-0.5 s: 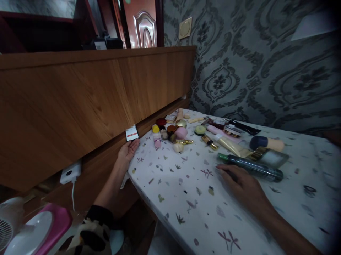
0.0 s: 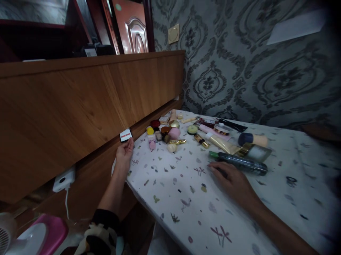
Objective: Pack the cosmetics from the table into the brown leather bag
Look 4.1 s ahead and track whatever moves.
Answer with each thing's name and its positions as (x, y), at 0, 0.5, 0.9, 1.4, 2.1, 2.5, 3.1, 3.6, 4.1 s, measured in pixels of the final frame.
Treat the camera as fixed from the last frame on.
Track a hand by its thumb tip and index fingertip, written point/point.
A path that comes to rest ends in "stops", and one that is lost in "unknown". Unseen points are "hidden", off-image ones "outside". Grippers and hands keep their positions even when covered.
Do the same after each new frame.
left hand: (129, 144)/(127, 138) (133, 145)/(133, 140) (175, 135)/(177, 132) (177, 130)/(179, 127) (197, 139)/(201, 129) (195, 128)/(197, 126) (178, 122)/(177, 117) (192, 137)/(193, 136) (175, 137)/(174, 138)
right hand: (212, 168)/(208, 168) (214, 168)/(208, 168) (216, 167)/(210, 168) (216, 168)/(210, 169) (222, 166)/(213, 165) stops

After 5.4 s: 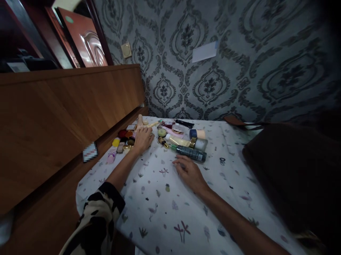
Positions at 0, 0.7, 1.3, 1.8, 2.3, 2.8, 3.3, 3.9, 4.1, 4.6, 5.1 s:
frosted jar with gold lid: hidden (147, 147) (150, 159) (177, 180) (196, 186) (196, 187) stops
green spray bottle: (189, 152) (189, 152) (189, 152) (189, 152) (189, 152) (195, 148) (189, 145) (193, 150) (191, 149) (173, 144) (167, 147)
left hand: (153, 134)/(152, 132) (151, 139)/(147, 139) (149, 145)/(154, 150) (169, 161)/(179, 164) (200, 160)/(204, 165) (197, 147)/(200, 146) (194, 155)/(195, 156) (191, 154)/(193, 146) (189, 154)/(192, 144) (170, 150)/(173, 141) (199, 161)/(210, 149)
right hand: (176, 164)/(172, 164) (176, 164)/(172, 164) (176, 164)/(172, 164) (183, 160)/(176, 165) (195, 184)/(191, 173) stops

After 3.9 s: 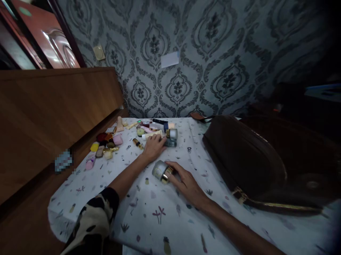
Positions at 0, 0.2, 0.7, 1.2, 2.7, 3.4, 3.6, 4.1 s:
frosted jar with gold lid: (163, 171) (162, 171) (161, 170) (162, 172) (165, 173) (168, 170) (181, 175) (180, 172)
frosted jar with gold lid: (172, 134) (172, 134) (172, 134) (171, 141) (132, 135) stops
green spray bottle: (166, 143) (164, 143) (149, 141) (145, 144) stops
left hand: (165, 147)/(166, 140) (164, 147)/(165, 139) (147, 146)/(150, 138) (172, 152)/(178, 141) (164, 157)/(167, 162) (165, 152)/(168, 159) (178, 157)/(181, 162) (178, 155)/(179, 159)
right hand: (167, 172)/(164, 163) (166, 172)/(164, 163) (166, 172)/(164, 164) (166, 172)/(164, 164) (163, 178)/(165, 167) (174, 166)/(171, 159) (182, 160)/(178, 159) (180, 162)/(179, 164)

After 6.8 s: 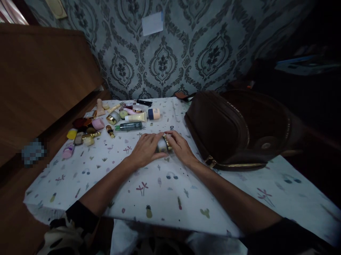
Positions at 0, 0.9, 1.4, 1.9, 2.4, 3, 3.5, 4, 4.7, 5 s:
left hand: (169, 155)/(165, 134) (169, 151)/(160, 135) (173, 158)/(162, 133) (172, 146)/(165, 136) (165, 143)/(167, 140) (173, 152)/(164, 135) (173, 156)/(167, 136) (173, 155)/(161, 136) (162, 134)/(162, 142) (165, 140)/(160, 137)
right hand: (166, 135)/(163, 134) (166, 135)/(163, 136) (167, 135)/(163, 141) (171, 133)/(164, 136) (167, 135)/(162, 142) (172, 130)/(165, 138) (172, 130)/(164, 139) (170, 129)/(164, 141) (164, 139)/(162, 132) (169, 132)/(165, 138)

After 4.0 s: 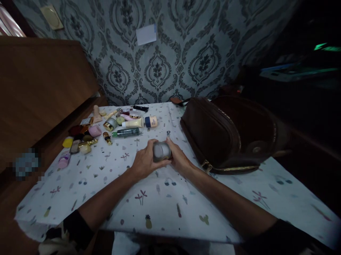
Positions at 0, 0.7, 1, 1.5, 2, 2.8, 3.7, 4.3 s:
frosted jar with gold lid: (162, 151) (161, 151) (158, 148) (159, 149) (165, 139) (254, 145) (255, 159) (260, 151)
left hand: (170, 161)/(158, 142) (158, 141)/(159, 148) (161, 146)/(157, 143) (155, 137)/(161, 145) (155, 126)/(159, 128) (274, 126)/(266, 125) (241, 128)/(234, 137) (246, 134)/(240, 132)
right hand: (166, 135)/(161, 148) (161, 146)/(158, 138) (165, 139)/(161, 144) (160, 143)/(159, 143) (164, 145)/(166, 124) (222, 156)/(259, 122) (234, 171)/(256, 133) (239, 163)/(257, 128)

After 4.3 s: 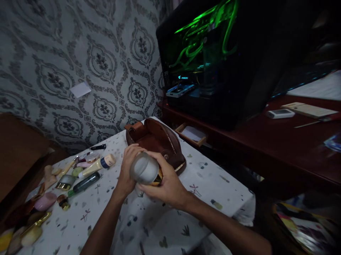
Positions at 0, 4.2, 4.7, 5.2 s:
left hand: (143, 158)/(148, 153) (141, 156)/(147, 152) (143, 158)/(146, 148) (97, 158)/(98, 153)

